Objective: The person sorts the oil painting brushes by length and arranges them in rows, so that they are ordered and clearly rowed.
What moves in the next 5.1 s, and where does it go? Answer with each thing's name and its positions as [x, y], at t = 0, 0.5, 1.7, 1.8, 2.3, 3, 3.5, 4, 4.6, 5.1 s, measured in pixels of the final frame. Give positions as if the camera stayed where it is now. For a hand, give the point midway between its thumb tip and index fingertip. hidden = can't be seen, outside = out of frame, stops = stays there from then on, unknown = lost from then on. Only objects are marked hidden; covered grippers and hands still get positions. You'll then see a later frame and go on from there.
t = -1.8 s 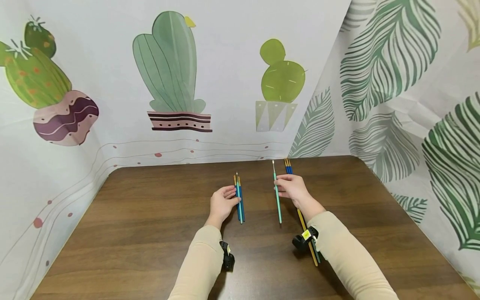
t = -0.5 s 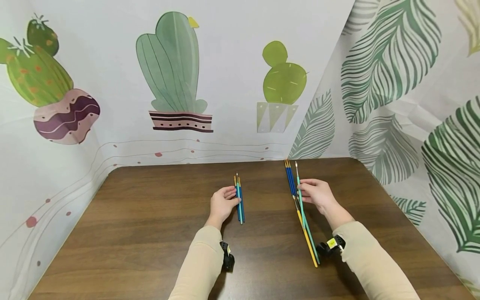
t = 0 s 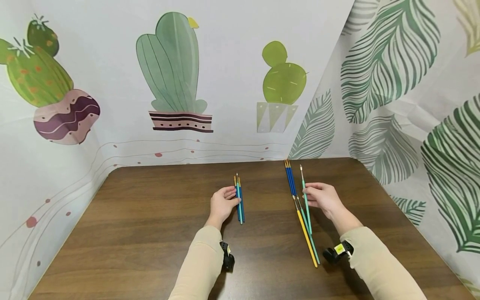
long mint-green paintbrush: [306, 200] [310, 205] [311, 226] [313, 227] [312, 228] [309, 229] [312, 228] [309, 220] stops
right hand: [306, 188] [310, 193] [311, 213] [311, 213] [310, 215] [310, 214] [311, 212] [312, 209] [296, 198] [276, 192]

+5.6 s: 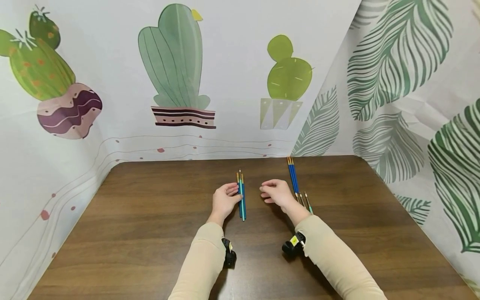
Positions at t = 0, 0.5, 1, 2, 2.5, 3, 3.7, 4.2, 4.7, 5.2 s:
short blue paintbrush: [243, 196] [243, 196] [244, 196] [249, 195] [257, 194] [271, 189] [293, 181] [301, 179] stops
right hand: [262, 187] [250, 184] [245, 184] [248, 184] [256, 183] [271, 178] [295, 169] [302, 167] stops

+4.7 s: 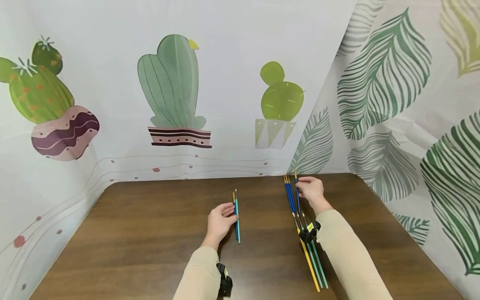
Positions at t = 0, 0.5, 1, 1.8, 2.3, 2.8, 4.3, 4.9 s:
long mint-green paintbrush: [238, 216] [237, 216] [237, 216] [238, 215] [239, 215] [238, 215] [240, 214] [249, 213]
right hand: [299, 182] [297, 183] [296, 185] [299, 184] [287, 187] [260, 196] [238, 203] [249, 201]

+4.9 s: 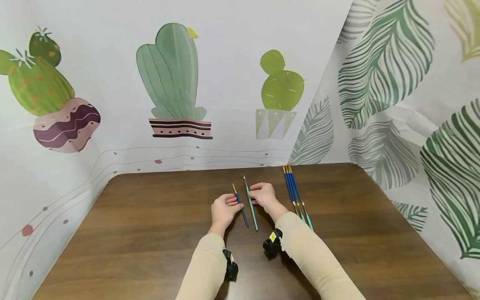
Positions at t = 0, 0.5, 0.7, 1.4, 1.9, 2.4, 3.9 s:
long mint-green paintbrush: [251, 203] [261, 202] [264, 202] [280, 204] [296, 208] [309, 213] [314, 235]
right hand: [250, 192] [260, 190] [264, 189] [280, 191] [295, 193] [308, 200] [312, 221]

